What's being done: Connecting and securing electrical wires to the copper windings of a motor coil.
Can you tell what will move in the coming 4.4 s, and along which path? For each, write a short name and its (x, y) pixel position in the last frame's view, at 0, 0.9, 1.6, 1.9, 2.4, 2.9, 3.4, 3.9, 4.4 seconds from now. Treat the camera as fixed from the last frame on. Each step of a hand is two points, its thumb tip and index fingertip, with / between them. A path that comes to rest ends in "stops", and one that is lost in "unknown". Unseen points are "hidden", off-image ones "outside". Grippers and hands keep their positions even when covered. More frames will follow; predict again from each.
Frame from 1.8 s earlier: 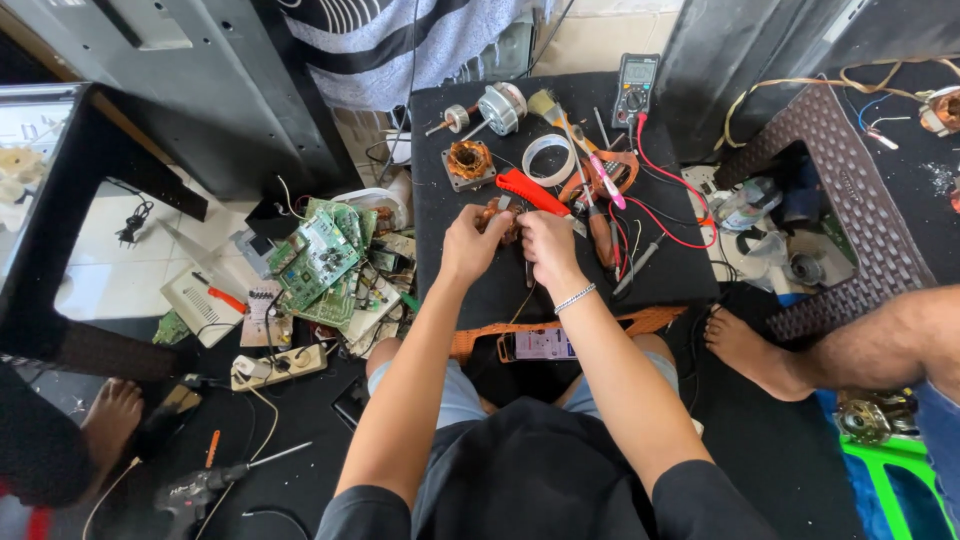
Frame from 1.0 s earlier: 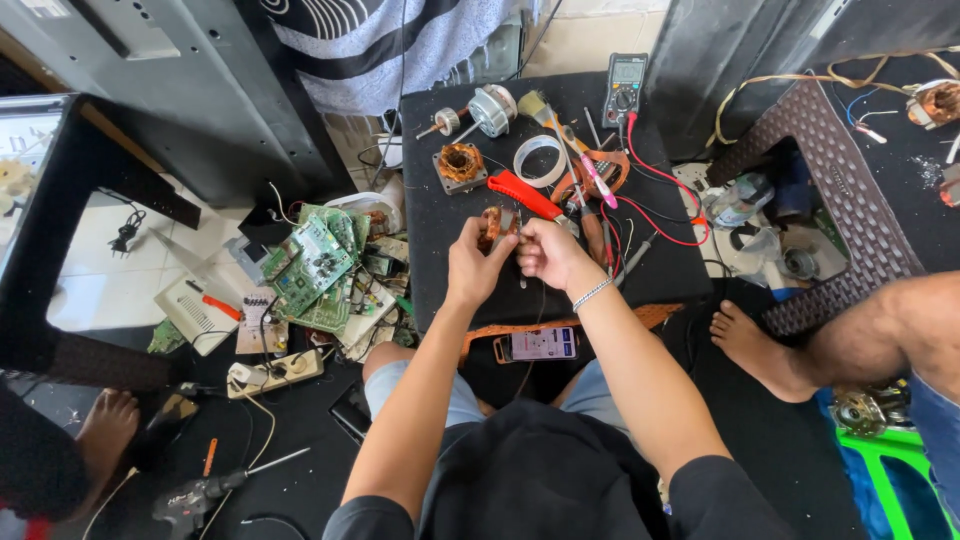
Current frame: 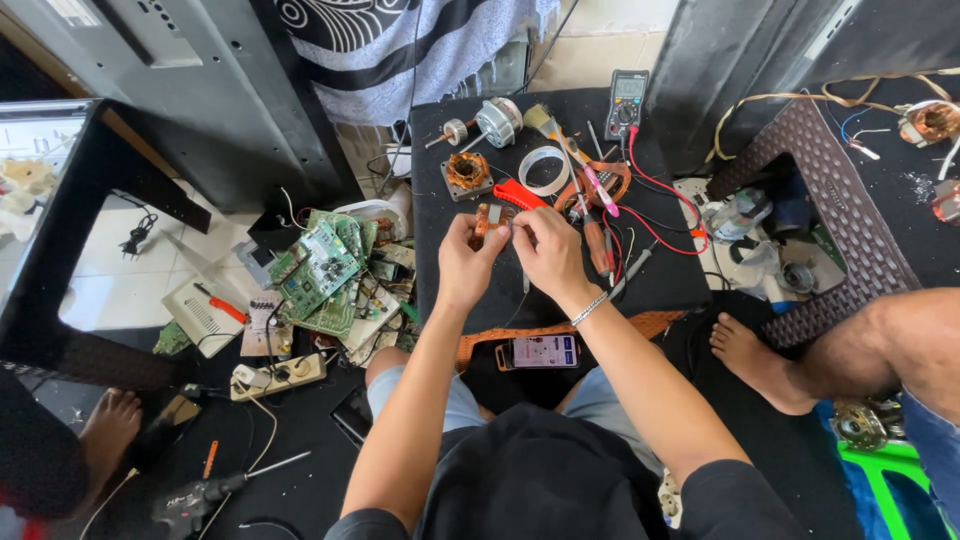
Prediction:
copper-wound motor stator coil: (492, 222) (483, 231) (483, 227) (475, 223) (479, 225) (474, 222) (479, 225) (481, 229) (473, 234)
left hand: (508, 231)/(491, 228) (497, 235)/(485, 236) (505, 244)/(482, 232) (492, 234)/(478, 232) (505, 242)/(480, 230) (494, 233)/(471, 228) (507, 246)/(480, 231) (503, 247)/(479, 236) (488, 240)/(472, 238)
right hand: (515, 221)/(514, 226) (515, 238)/(509, 221) (516, 225)/(518, 234) (505, 226)/(501, 219) (508, 226)/(509, 233) (506, 231)/(497, 220) (509, 229)/(505, 234) (509, 223)/(504, 231) (504, 236)/(494, 233)

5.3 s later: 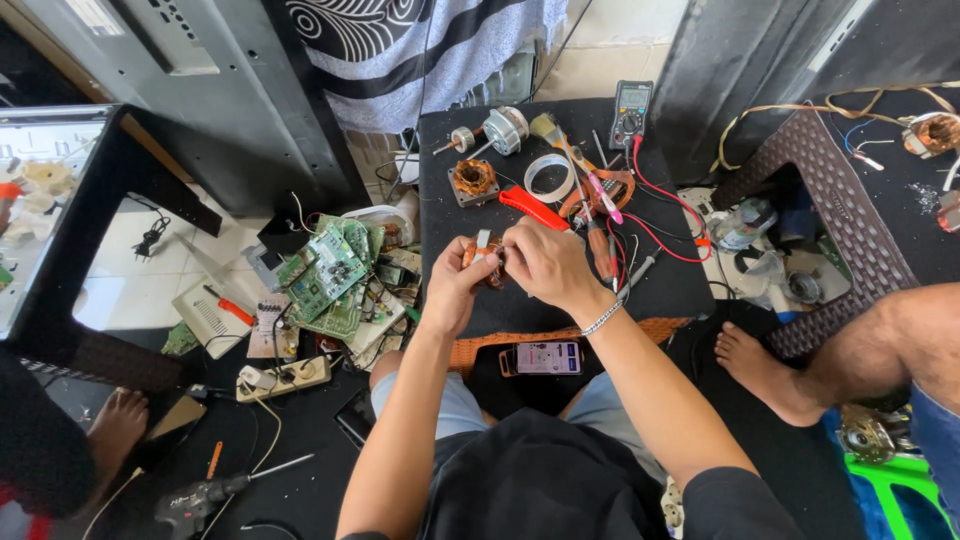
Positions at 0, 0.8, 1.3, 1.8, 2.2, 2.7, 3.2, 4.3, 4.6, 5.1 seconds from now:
copper-wound motor stator coil: (482, 253) (478, 250) (482, 238) (477, 237) (478, 242) (480, 238) (483, 227) (495, 233) (499, 235) (500, 251)
left hand: (498, 256)/(480, 258) (498, 252)/(476, 258) (512, 258)/(481, 244) (498, 251)/(475, 247) (500, 250)/(480, 249) (497, 255)/(477, 243) (502, 247)/(486, 231) (502, 259)/(473, 203) (502, 268)/(490, 214) (515, 267)/(491, 222)

